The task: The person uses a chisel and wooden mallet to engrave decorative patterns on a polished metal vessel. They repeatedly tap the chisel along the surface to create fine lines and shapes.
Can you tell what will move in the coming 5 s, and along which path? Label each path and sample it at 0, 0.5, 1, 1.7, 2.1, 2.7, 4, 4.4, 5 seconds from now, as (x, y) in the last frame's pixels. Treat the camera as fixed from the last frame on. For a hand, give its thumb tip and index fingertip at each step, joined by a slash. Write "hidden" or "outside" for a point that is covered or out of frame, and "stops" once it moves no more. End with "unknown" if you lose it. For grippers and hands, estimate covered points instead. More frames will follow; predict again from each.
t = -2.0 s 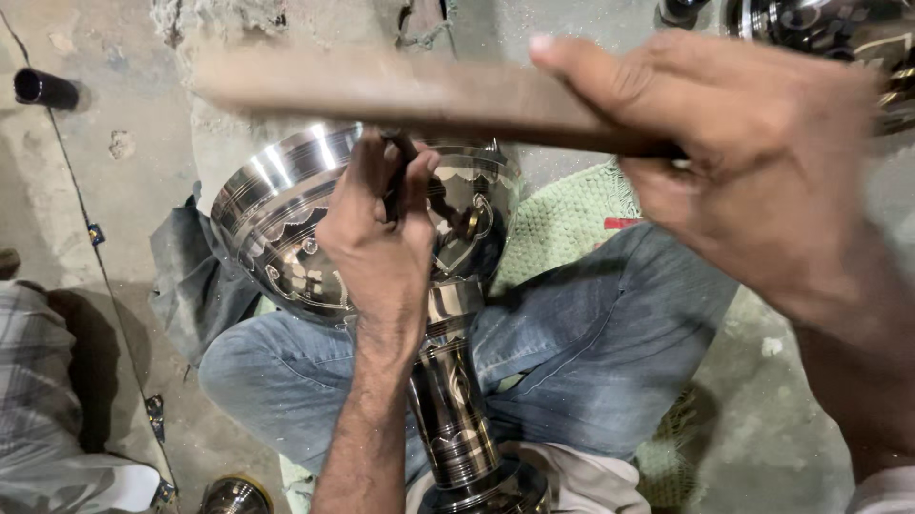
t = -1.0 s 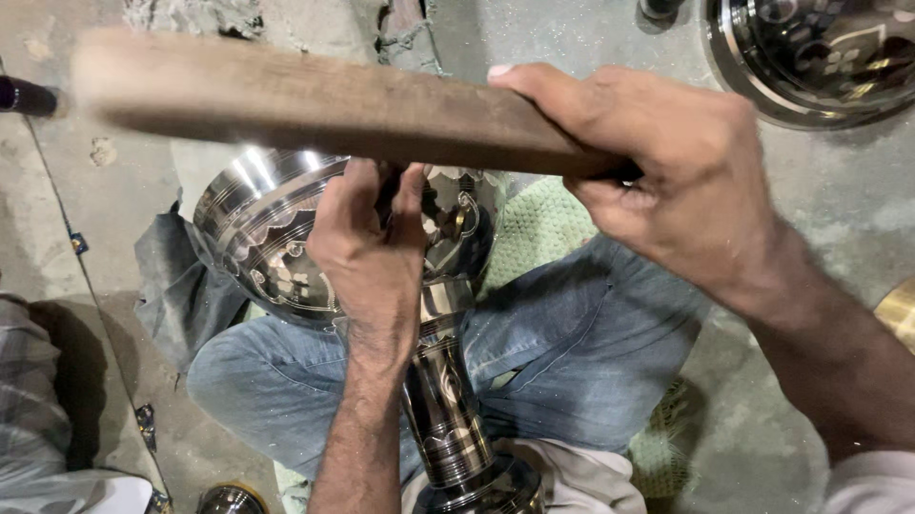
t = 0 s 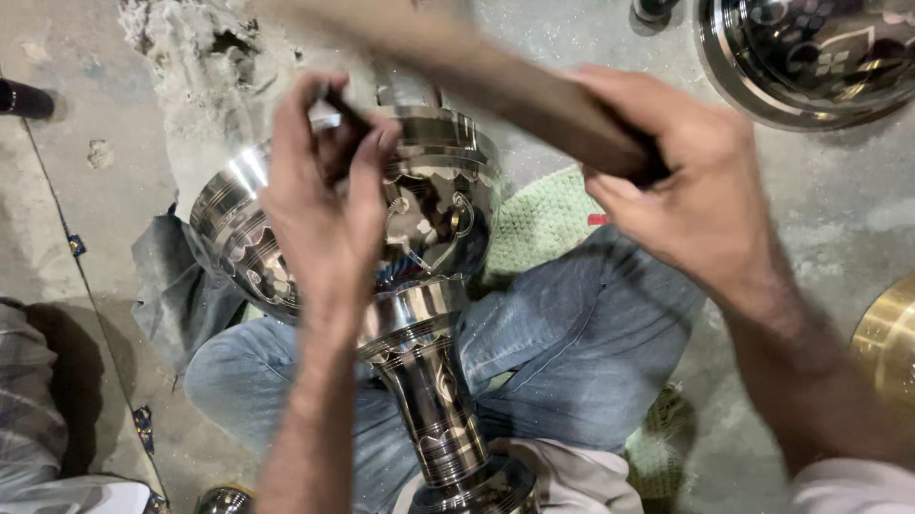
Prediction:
wooden mallet stick: (479, 79) (606, 210) (589, 170) (558, 194) (558, 200) (597, 212) hidden outside outside
small dark metal chisel: (343, 110) (487, 118) (494, 128) (495, 140) (495, 150) (503, 163) (343, 489) (348, 501) (330, 500)
engraved goblet-shaped metal vessel: (400, 293) (400, 293) (400, 293) (400, 293) (400, 293) (400, 293) (362, 354) (352, 380) (359, 359)
left hand: (384, 139)/(357, 105) (461, 131)/(494, 97) (461, 150)/(498, 110) (461, 169)/(497, 130) (465, 173)/(499, 144) (463, 177)/(503, 158) (339, 508)/(362, 456) outside/(369, 447) outside/(343, 442)
right hand: (576, 153)/(569, 92) (587, 276)/(591, 234) (563, 274)/(570, 251) (543, 286)/(556, 273) (539, 293)/(551, 285) (547, 299)/(557, 292) (534, 450)/(568, 382) outside/(470, 409) (482, 458)/(446, 413)

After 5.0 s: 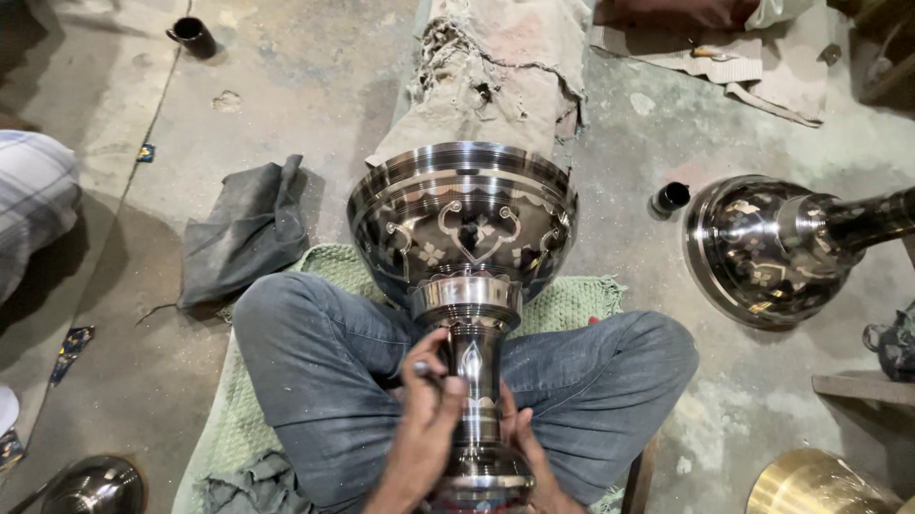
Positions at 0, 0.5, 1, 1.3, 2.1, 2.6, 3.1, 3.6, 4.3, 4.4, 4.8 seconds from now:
wooden mallet stick: (642, 478) (642, 478) (642, 478) (662, 450) (697, 402) (715, 241) (654, 130) (611, 149) (599, 180) (661, 149) (647, 172)
small dark metal chisel: (429, 376) (408, 374) (425, 369) (334, 236) (521, 112) (513, 127) (506, 122) (512, 132) (512, 141) stops
engraved goblet-shaped metal vessel: (467, 290) (466, 281) (474, 281) (478, 272) stops
left hand: (453, 375)/(437, 344) (410, 367)/(424, 343) (435, 349)/(431, 335) (348, 240)/(352, 216) (513, 139)/(531, 91) (499, 154)/(518, 106) (497, 150)/(515, 99) (495, 157)/(517, 114) (492, 165)/(519, 127) (490, 162)/(525, 119) (491, 163)/(531, 128)
right hand: (526, 402)/(484, 376) (524, 399)/(507, 364) (552, 412)/(541, 367) (656, 416)/(685, 412) (662, 390)/(683, 394) (698, 286)/(682, 268) (638, 226)/(651, 202) (606, 227)/(615, 211) (598, 247)/(610, 235) (595, 241)/(606, 231) (588, 241)/(600, 219)

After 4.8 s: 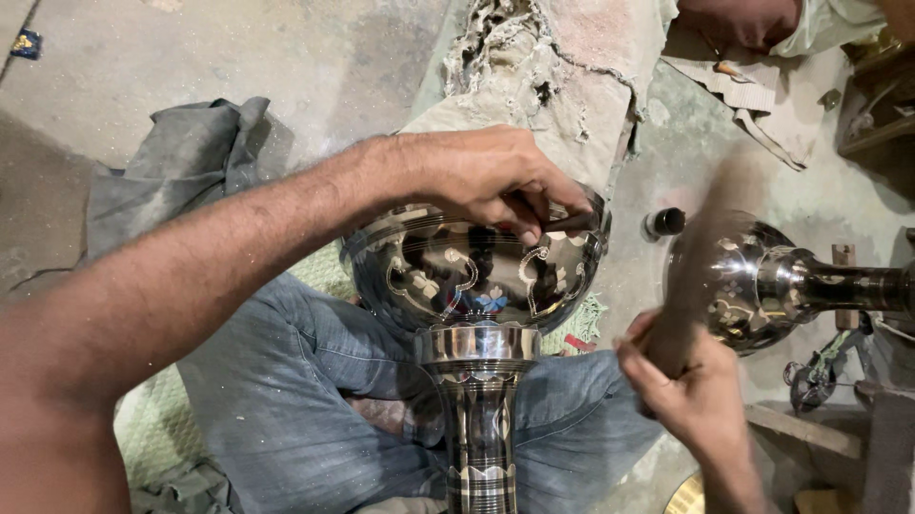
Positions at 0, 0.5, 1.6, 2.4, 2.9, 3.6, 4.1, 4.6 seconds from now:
wooden mallet stick: (703, 271) (675, 299) (616, 313) (620, 274) (704, 167) (662, 214) (629, 256) (726, 254)
small dark metal chisel: (570, 223) (565, 234) (548, 254) (517, 185) (521, 177) (536, 194) (533, 210) (533, 217)
left hand: (542, 243)/(602, 211) (533, 240)/(598, 227) (517, 241)/(538, 257) (502, 209)/(535, 157) (501, 205)/(530, 151) (508, 211)/(555, 175) (503, 227)/(554, 195) (493, 227)/(546, 198)
right hand: (626, 342)/(643, 317) (610, 360)/(630, 358) (592, 365)/(610, 373) (620, 358)/(637, 330) (656, 300)/(664, 270) (643, 322)/(665, 292) (625, 338)/(652, 334) (613, 341)/(641, 339)

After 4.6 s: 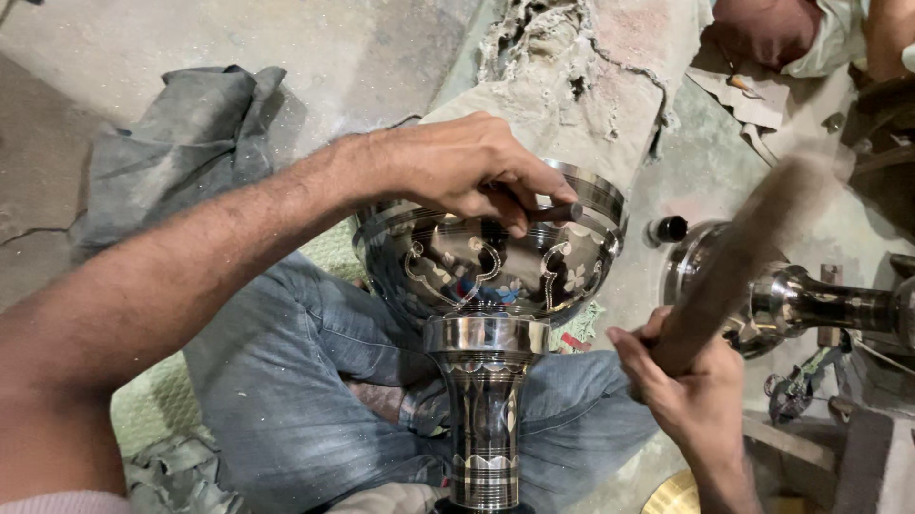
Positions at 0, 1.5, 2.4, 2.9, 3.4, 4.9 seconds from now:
wooden mallet stick: (736, 264) (606, 291) (611, 202) (623, 175) (596, 193) (606, 245)
small dark metal chisel: (555, 214) (533, 238) (497, 167) (503, 172) (504, 185) (492, 202)
left hand: (514, 222)/(571, 196) (484, 221)/(548, 240) (483, 191)/(507, 138) (491, 195)/(510, 148) (487, 200)/(521, 167) (475, 218)/(516, 204)
right hand: (621, 342)/(648, 341) (588, 342)/(614, 342) (662, 286)/(650, 193) (671, 270)/(671, 186) (657, 270)/(661, 192) (625, 295)/(642, 260)

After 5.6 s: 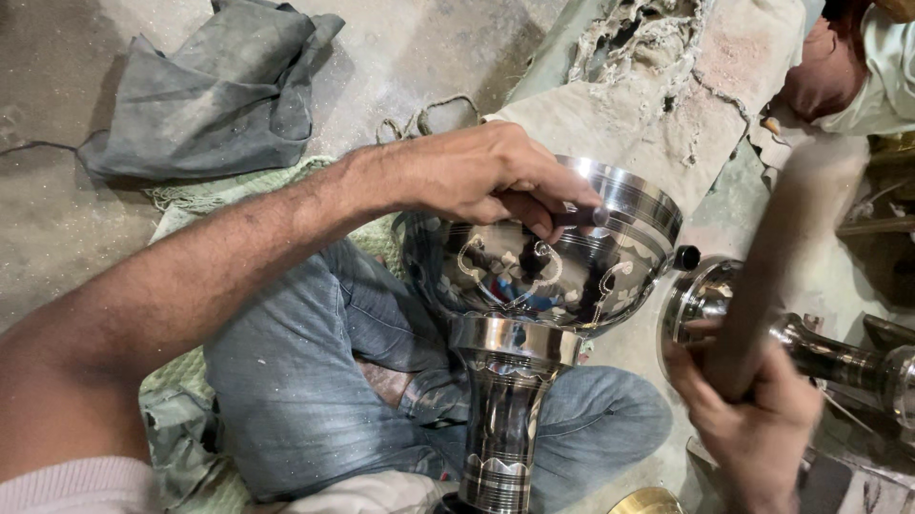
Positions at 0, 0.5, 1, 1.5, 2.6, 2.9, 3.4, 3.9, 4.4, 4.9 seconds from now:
wooden mallet stick: (779, 271) (687, 303) (706, 356) (712, 353) (696, 314) (724, 318) (740, 333) (692, 319) (699, 336) (720, 351)
small dark metal chisel: (579, 218) (577, 240) (565, 245) (712, 176) (690, 260) (695, 269) (694, 261) (690, 270) (682, 277) (679, 283)
left hand: (536, 217)/(604, 202) (525, 223)/(601, 226) (522, 225)/(579, 237) (683, 209)/(739, 155) (663, 279)/(704, 246) (665, 288)/(709, 260) (666, 277)/(714, 245) (663, 284)/(703, 260) (652, 285)/(694, 267) (652, 294)/(690, 274)
right hand: (672, 355)/(708, 336) (653, 348)/(675, 338) (654, 348)/(677, 344) (660, 396)/(666, 373) (677, 365)/(685, 358) (670, 365)/(676, 359) (689, 372)/(691, 354) (662, 386)/(668, 371) (655, 385)/(658, 372) (651, 386)/(664, 380)

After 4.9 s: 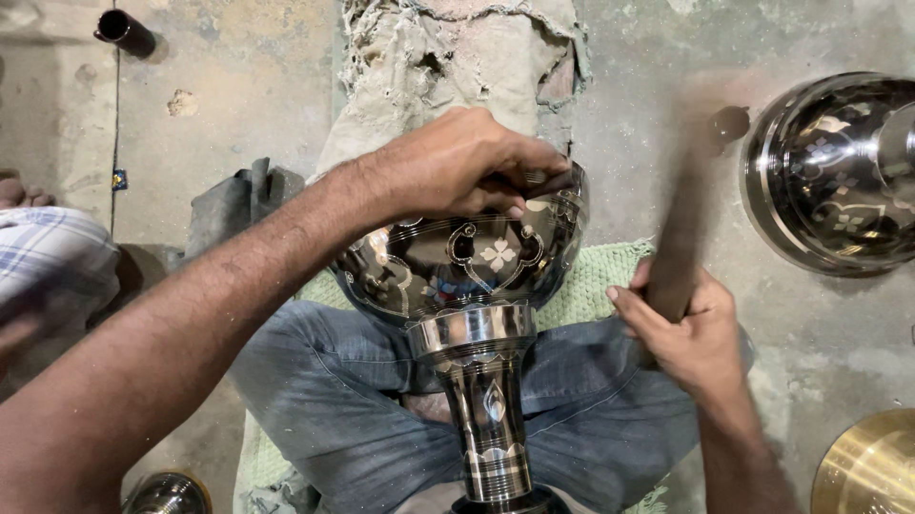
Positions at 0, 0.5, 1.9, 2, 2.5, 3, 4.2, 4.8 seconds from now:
wooden mallet stick: (683, 221) (613, 234) (596, 262) (608, 253) (604, 205) (650, 156) (673, 209) (669, 218)
small dark metal chisel: (548, 186) (543, 198) (529, 208) (522, 173) (500, 160) (497, 171) (499, 199) (499, 203)
left hand: (524, 213)/(557, 169) (518, 214)/(547, 189) (500, 209)/(533, 211) (498, 193)/(537, 165) (481, 195)/(508, 140) (480, 205)/(512, 146) (472, 220)/(514, 180) (469, 221)/(508, 187)
right hand: (618, 299)/(634, 285) (604, 305)/(614, 300) (573, 321)/(587, 310) (578, 326)/(597, 306) (610, 291)/(626, 245) (600, 276)/(621, 211) (590, 294)/(621, 249) (577, 299)/(610, 258)

